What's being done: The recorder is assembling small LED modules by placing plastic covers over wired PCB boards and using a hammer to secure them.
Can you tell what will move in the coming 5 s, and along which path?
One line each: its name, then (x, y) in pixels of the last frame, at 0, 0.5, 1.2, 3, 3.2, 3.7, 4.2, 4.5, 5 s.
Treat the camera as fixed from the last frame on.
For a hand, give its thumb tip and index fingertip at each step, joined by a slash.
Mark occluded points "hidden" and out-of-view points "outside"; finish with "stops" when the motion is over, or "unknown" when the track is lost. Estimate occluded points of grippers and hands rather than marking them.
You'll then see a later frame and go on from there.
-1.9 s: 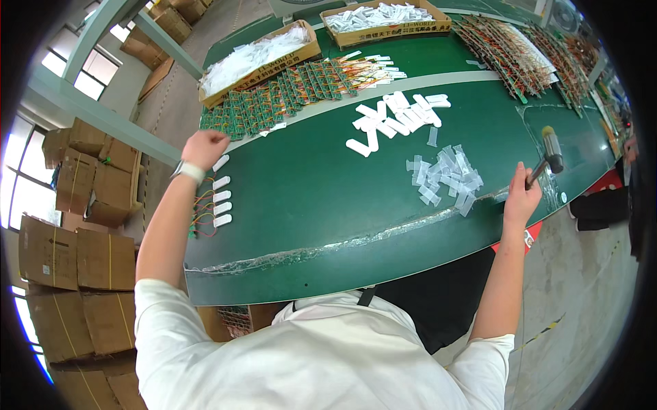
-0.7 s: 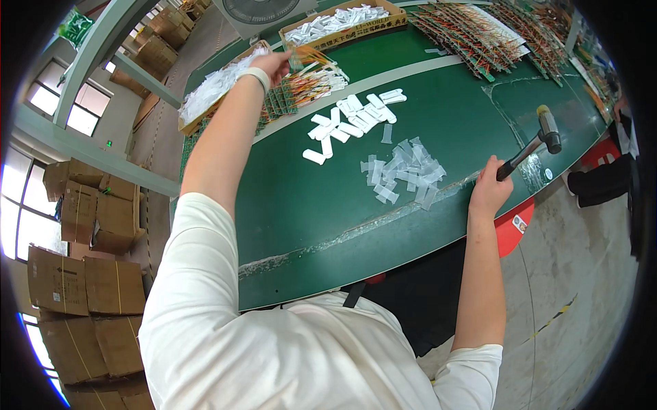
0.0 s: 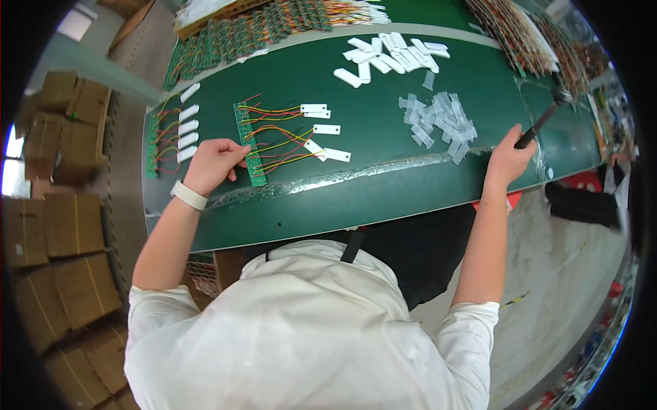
hammer with black grip: (544, 118) (491, 107) (487, 119) stops
green PCB strip with wired LED modules: (249, 143) (250, 147) (243, 114) (248, 113) (245, 113) (248, 117) (243, 120) (241, 120) (242, 130)
white plastic housing: (348, 78) (348, 78) (355, 81) (358, 148) (358, 148) (379, 158) (367, 153) (350, 156) (342, 159)
left hand: (250, 147)/(245, 158) (267, 138)/(264, 128) (264, 162)/(266, 155) (285, 129)/(286, 137) (287, 127)/(293, 130) (278, 156)/(276, 143) (274, 140)/(265, 143) (276, 147)/(268, 147) (304, 150)/(298, 152)
right hand: (518, 124)/(518, 136) (502, 128)/(510, 133) (358, 86)/(361, 71) (304, 365)/(276, 369) (339, 237)/(315, 188) (382, 168)/(385, 153) (372, 152)/(374, 148) (353, 153)/(355, 151) (346, 157)/(348, 146)

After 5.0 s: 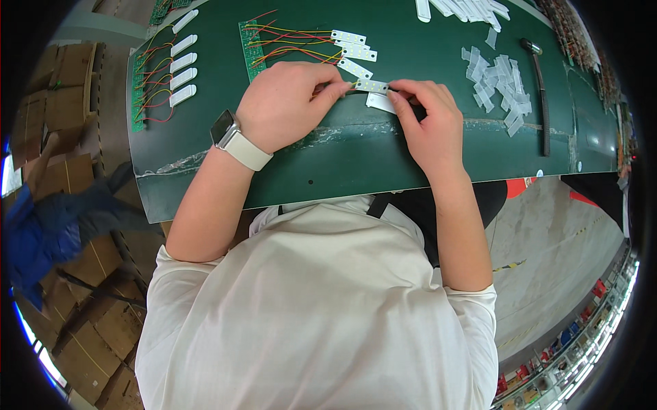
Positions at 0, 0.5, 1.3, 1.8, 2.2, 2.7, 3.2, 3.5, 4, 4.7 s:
white plastic housing: (383, 104) (384, 104) (378, 102) (376, 101) (376, 100) (371, 98) (375, 100) (388, 101) stops
left hand: (339, 88)/(330, 90) (354, 99)/(339, 102) (356, 89)/(355, 86) (355, 103)/(360, 87) (353, 105)/(359, 87) (352, 109)/(358, 82) (362, 116)/(367, 90) (370, 115)/(375, 90) (374, 116)/(378, 89) unknown
right hand: (390, 101)/(394, 89) (393, 120)/(391, 103) (396, 113)/(386, 102) (396, 114)/(385, 100) (396, 115)/(384, 101) (394, 114)/(379, 100) (396, 116)/(385, 103) (451, 99)/(456, 85) (497, 92)/(504, 82) (499, 94)/(507, 82)

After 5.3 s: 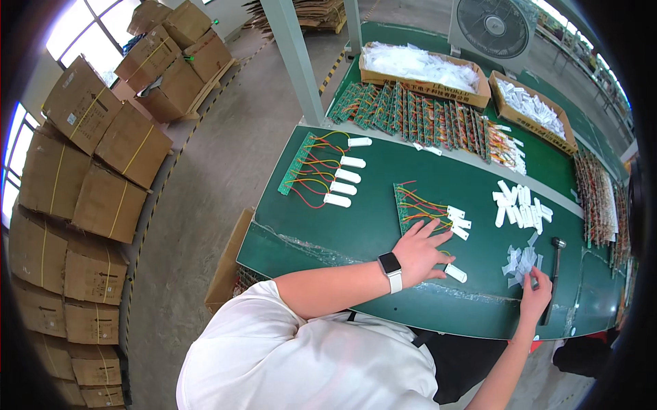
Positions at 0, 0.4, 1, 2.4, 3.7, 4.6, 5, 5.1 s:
translucent plastic cover: hidden hidden (536, 277) (494, 283) (457, 270) stops
right hand: (529, 276)/(535, 268) (533, 277)/(536, 270) (531, 282)/(538, 271) (500, 289)/(501, 283) (455, 279)/(460, 269) (490, 275)/(502, 263) (547, 298)/(555, 297) (548, 297)/(554, 297)

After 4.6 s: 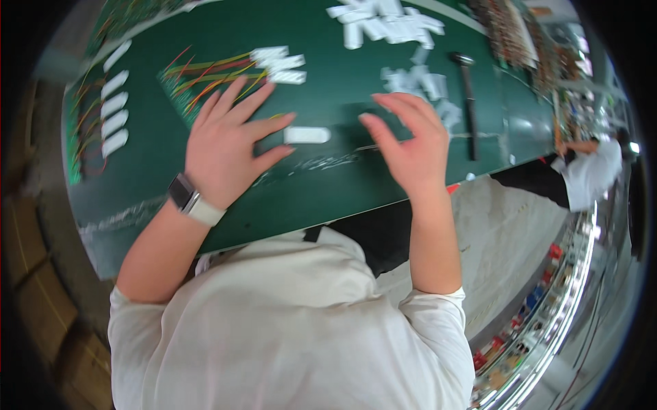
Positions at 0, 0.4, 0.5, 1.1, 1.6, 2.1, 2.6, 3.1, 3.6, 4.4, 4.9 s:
hammer with black grip: (469, 105) (474, 103) (470, 102) (490, 120) (364, 165) (359, 161) (419, 160) (467, 181) (462, 200) (475, 97) (484, 103)
left hand: (281, 150)/(290, 116) (296, 149)/(298, 119) (297, 149)/(298, 119) (302, 145)/(302, 114) (293, 142)/(298, 112) (295, 139)/(298, 110) (294, 141)/(298, 111) (300, 143)/(300, 111) (321, 174)/(332, 130) unknown
right hand: (375, 120)/(388, 99) (468, 126)/(479, 124) (468, 124)/(475, 123) (475, 156)/(465, 146) (374, 210)/(383, 196) (375, 210)/(385, 194) (407, 219)/(414, 202) (435, 224)/(443, 208) (439, 226)/(449, 214) (470, 129)/(472, 121) (477, 129)/(486, 121)

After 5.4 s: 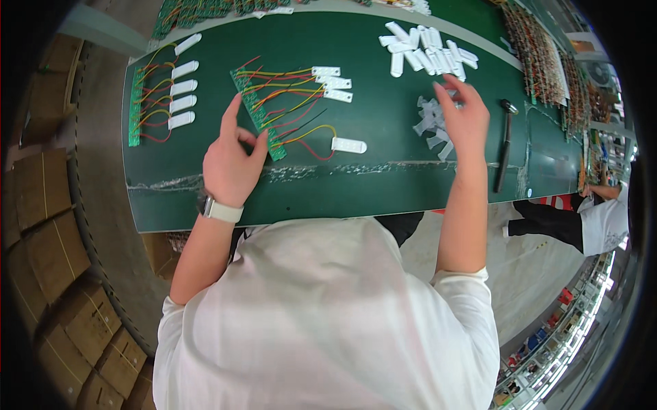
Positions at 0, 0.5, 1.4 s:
green PCB strip with wired LED modules: (258, 114) (232, 107) (228, 87)
white plastic housing: (396, 64) (400, 73) (345, 122)
left hand: (261, 137)/(236, 96) (230, 126)/(228, 100) (258, 109)/(254, 106)
right hand: (435, 89)/(444, 78) (406, 82)/(411, 62) (354, 132)/(352, 110)

